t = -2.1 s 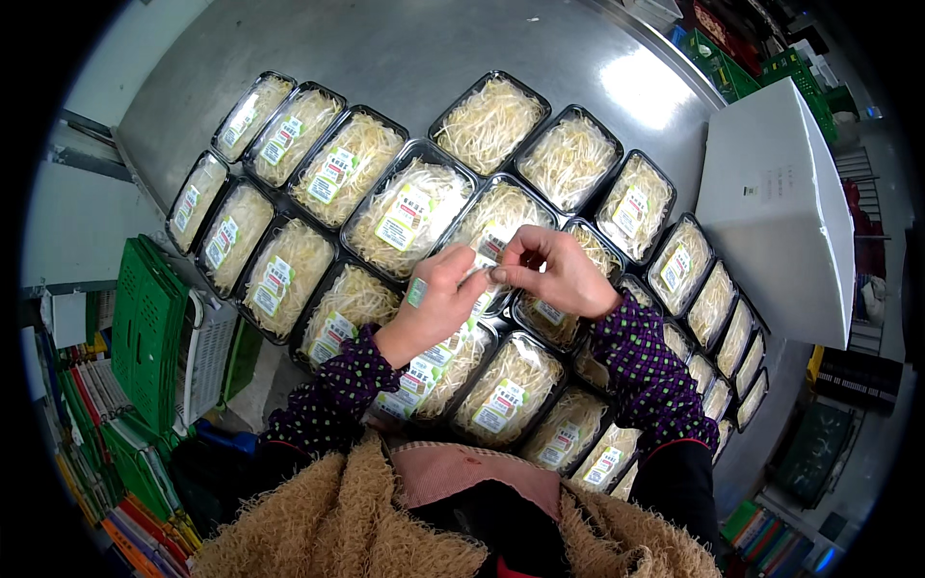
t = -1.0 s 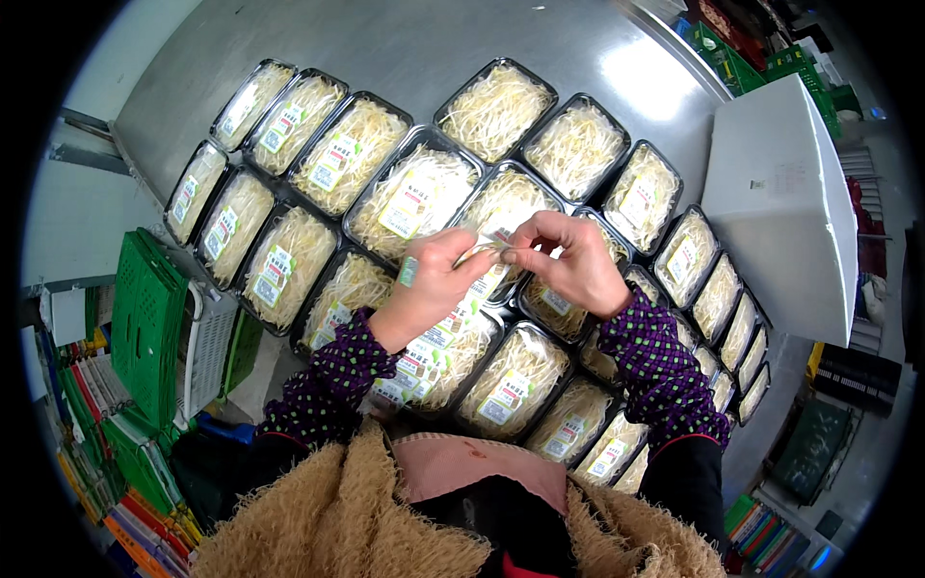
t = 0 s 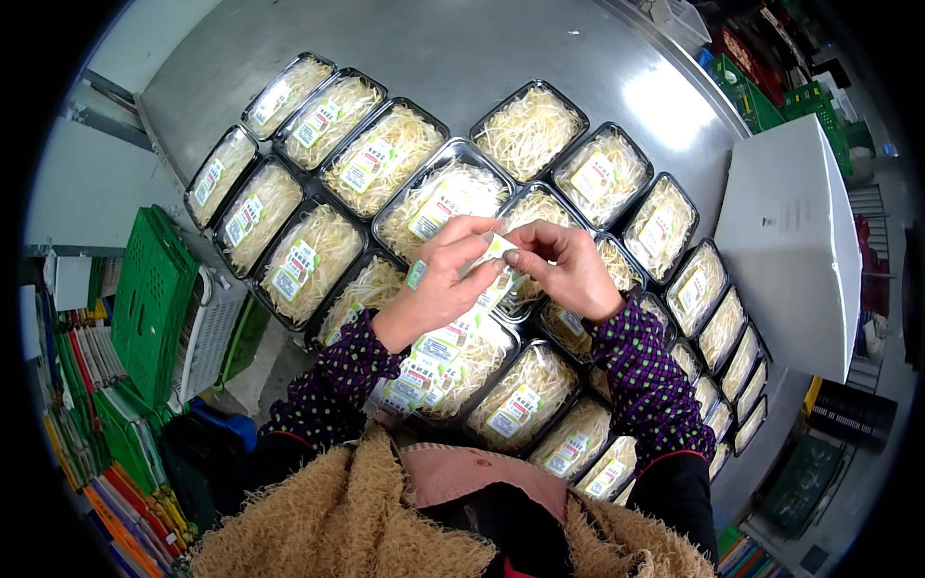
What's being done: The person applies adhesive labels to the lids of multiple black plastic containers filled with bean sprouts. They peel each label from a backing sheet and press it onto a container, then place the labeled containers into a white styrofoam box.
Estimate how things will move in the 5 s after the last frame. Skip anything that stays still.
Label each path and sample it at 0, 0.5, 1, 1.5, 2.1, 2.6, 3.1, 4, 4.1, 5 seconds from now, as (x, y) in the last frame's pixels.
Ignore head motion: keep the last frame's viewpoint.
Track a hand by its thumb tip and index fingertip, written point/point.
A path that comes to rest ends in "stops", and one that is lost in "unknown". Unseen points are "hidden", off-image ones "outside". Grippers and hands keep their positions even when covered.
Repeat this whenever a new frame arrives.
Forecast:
strip of labels on backing paper: (441, 340) (422, 329) (433, 314) (513, 386) (584, 422) (607, 426) (593, 441) (585, 506) (588, 505) (628, 499)
white and green adhesive label: hidden (469, 243) (516, 135) (524, 137) (524, 137) (524, 137) (524, 137) (524, 137) (524, 137) hidden
white and green adhesive label: hidden hidden hidden hidden (634, 393) (726, 328) (723, 336) stops
white and green adhesive label: hidden hidden hidden hidden hidden hidden (638, 416) (654, 375) (650, 377) (662, 392)
left hand: (497, 258)/(489, 250) (463, 255)/(440, 266) (447, 270)/(447, 265) (554, 346)/(560, 340) (623, 402)/(621, 393) (617, 425)/(613, 420) (609, 436)/(620, 419) (578, 504)/(571, 501) (583, 501)/(576, 500) (633, 498)/(631, 491)
right hand: (509, 256)/(507, 244) (488, 237)/(487, 232) (509, 137)/(542, 111) (580, 350)/(583, 331) (638, 409)/(640, 379) (727, 326)/(734, 321) (644, 412)/(646, 391) (655, 360)/(671, 350) (651, 364)/(668, 352) (651, 490)/(651, 474)

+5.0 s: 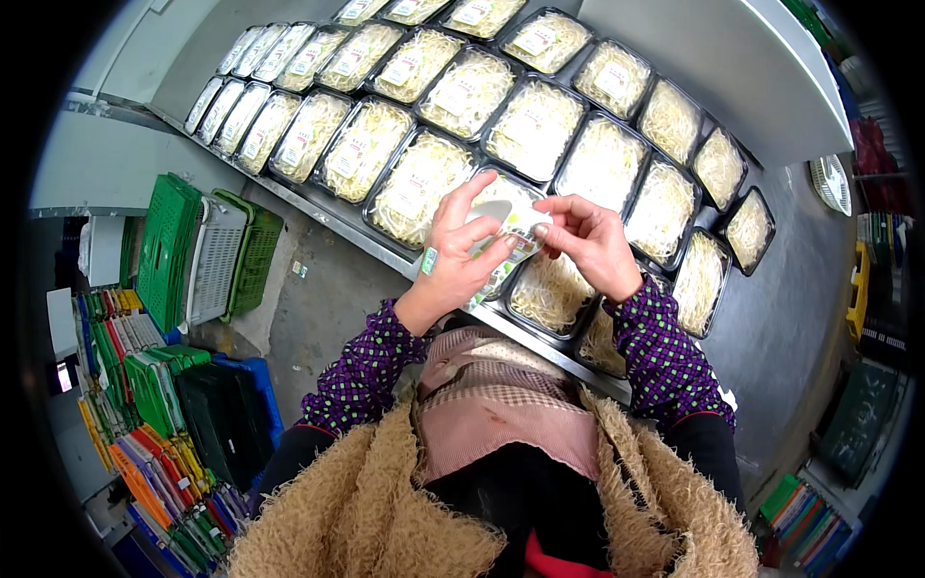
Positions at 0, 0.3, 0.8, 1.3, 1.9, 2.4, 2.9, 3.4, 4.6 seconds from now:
strip of labels on backing paper: (506, 249) (548, 287) (558, 290) (556, 280) (555, 281) (552, 261) (576, 278) (616, 294) (608, 313)
white and green adhesive label: hidden hidden (568, 258) (569, 237) (568, 237) (598, 167) stops
white and green adhesive label: hidden hidden hidden hidden hidden hidden hidden (649, 278) (675, 216)
left hand: (511, 243)/(503, 230) (548, 268)/(537, 263) (562, 269)/(544, 272) (571, 240)/(545, 261) (565, 252)/(547, 264) (551, 263)/(548, 262) (584, 265)/(570, 267) (616, 292)/(611, 286) (602, 320)/(602, 307)
right hand: (538, 229)/(534, 210) (570, 268)/(575, 253) (580, 266)/(586, 261) (580, 251)/(575, 233) (583, 247)/(580, 237) (586, 178)/(608, 147) (606, 260)/(608, 250) (636, 291)/(635, 280) (651, 222)/(674, 189)

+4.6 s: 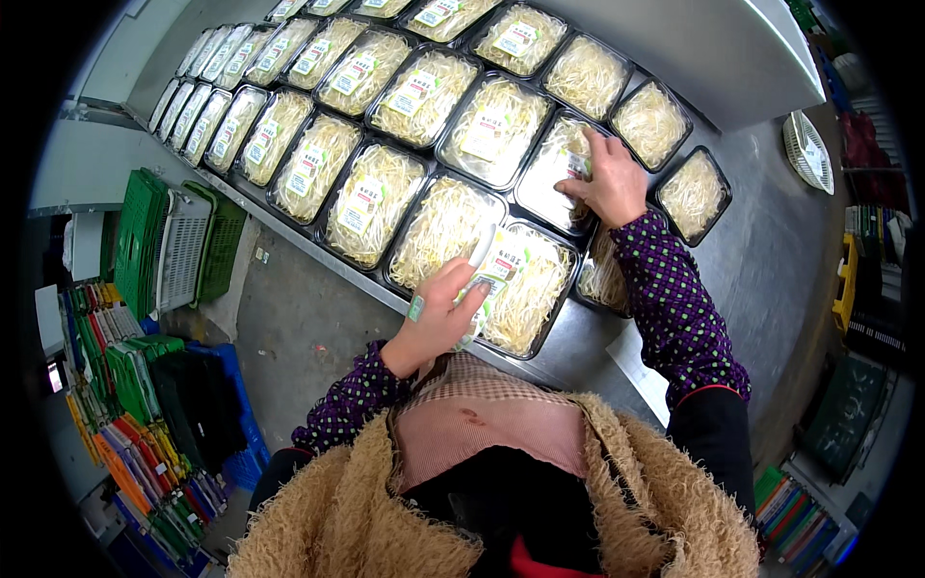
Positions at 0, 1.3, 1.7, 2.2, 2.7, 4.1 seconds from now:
strip of labels on backing paper: (491, 282) (488, 369) (483, 372) (466, 362) (458, 352) (490, 321)
white and green adhesive label: hidden (489, 354) (488, 355) (521, 294) (518, 281) (518, 281)
white and green adhesive label: hidden hidden hidden hidden (464, 337) (500, 324)
left hand: (484, 289)/(486, 276) (485, 365)/(482, 358) (481, 363)/(476, 360) (461, 380)/(456, 374) (448, 365)/(440, 362) (495, 329)/(493, 316)
right hand: (561, 184)/(587, 147) (499, 364)/(508, 349) (502, 365)/(503, 353) (531, 281)/(541, 278) (490, 338)/(487, 316) (510, 323)/(506, 308)

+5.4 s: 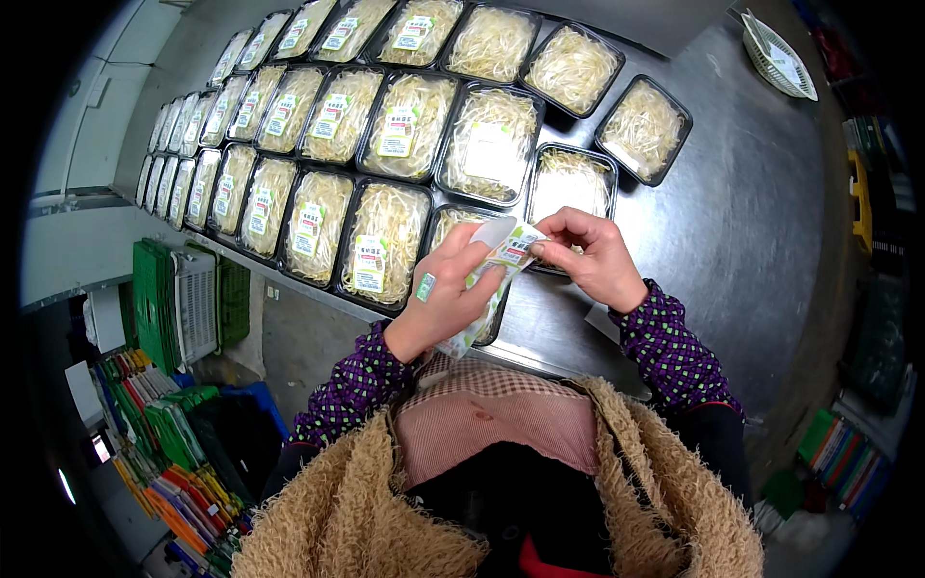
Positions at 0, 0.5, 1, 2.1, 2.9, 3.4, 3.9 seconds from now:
strip of labels on backing paper: (481, 296) (520, 283) (508, 263) (469, 271) (474, 261) (479, 228) (455, 255)
white and green adhesive label: (517, 243) (632, 154) (639, 136) stops
white and green adhesive label: hidden hidden hidden (508, 174) (515, 161) (577, 77) (571, 74)
left hand: (500, 264)/(501, 243) (529, 277)/(516, 275) (523, 230)/(533, 211) (499, 188)/(493, 187) (509, 177)/(498, 179) (495, 178)/(490, 170) (493, 161)/(486, 153)
right hand: (538, 246)/(534, 234) (667, 140)/(658, 133) (612, 143)/(626, 124) (522, 190)/(537, 177) (523, 174)/(522, 160) (571, 79)/(590, 58) (511, 158)/(510, 147)

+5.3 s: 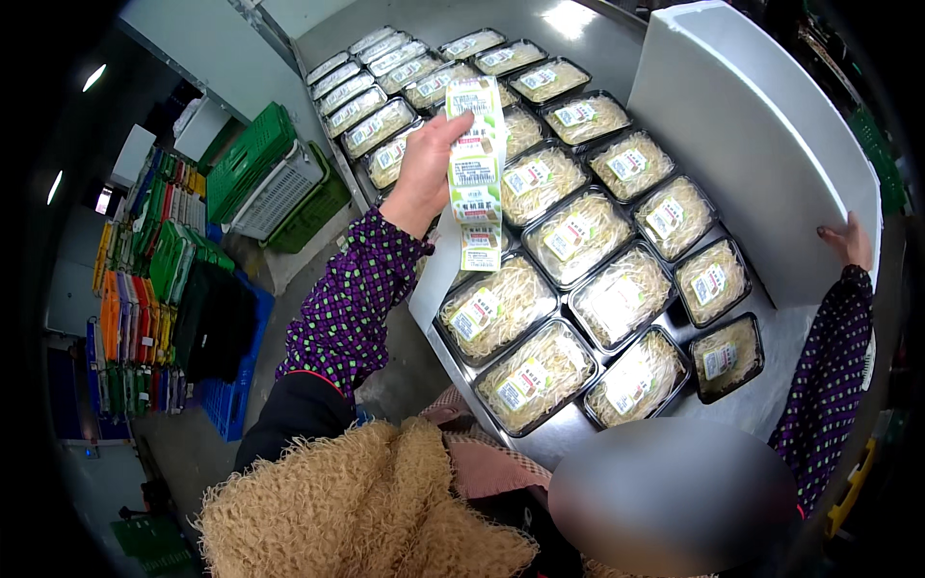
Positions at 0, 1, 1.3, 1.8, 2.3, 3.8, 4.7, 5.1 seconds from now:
strip of labels on backing paper: (476, 173) (606, 254) (726, 450) (736, 529) (686, 476) (572, 360) (613, 489) (602, 508)
white styrofoam box: (759, 166) (865, 303) (835, 488) hidden (781, 577) (781, 567) stops
black container of bean sprouts: hidden outside outside outside outside (720, 512) (690, 443) (690, 443)
white and green adhesive label: hidden hidden hidden hidden hidden hidden (664, 505) (640, 521)
left hand: (465, 115)/(476, 119) (613, 232)/(622, 234) (761, 434)/(763, 428) (771, 505)/(776, 497) (695, 482)/(701, 479) (563, 331)/(579, 317) (620, 485)/(635, 473) (616, 496)/(611, 490)
right hand: (826, 227)/(843, 218) (789, 413)/(805, 415) (760, 567)/(777, 570) outside (682, 502)/(707, 498) (727, 511)/(731, 515) (648, 488)/(656, 469) (632, 501)/(641, 500)

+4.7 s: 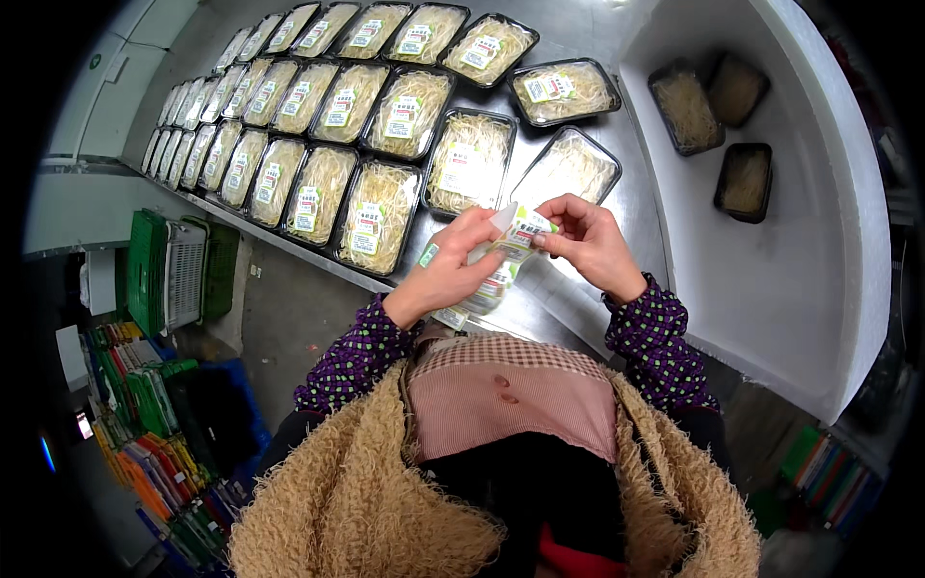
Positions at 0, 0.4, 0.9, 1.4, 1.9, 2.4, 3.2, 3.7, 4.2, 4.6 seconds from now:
strip of labels on backing paper: (500, 263) (506, 289) (496, 288) (498, 273) (494, 268) (500, 262) (532, 271) (543, 287) (538, 286) (534, 289)
black container of bean sprouts: (685, 108) (685, 108) (685, 108) (685, 108) (685, 108) (682, 103) (633, 240) stops
white and green adhesive label: (528, 227) (520, 262) (576, 181) (554, 184) stops
white and green adhesive label: hidden hidden hidden hidden hidden hidden (560, 225) (547, 260) (624, 232) (611, 230)
left hand: (502, 253)/(509, 234) (513, 269)/(500, 265) (492, 277)/(482, 282) (482, 277)/(475, 280) (481, 273)/(476, 279) (489, 257)/(480, 261) (523, 261)/(518, 253) (539, 276)/(526, 269) (530, 291)/(537, 278) (525, 295)/(534, 284)
right hand: (535, 239)/(533, 219) (530, 263)/(542, 257) (596, 157)/(605, 164) (558, 185)/(585, 170) (585, 101)/(607, 102) (689, 87)/(707, 82) (567, 228)/(566, 207) (569, 272)/(569, 262) (621, 233)/(635, 217) (627, 223)/(657, 203)

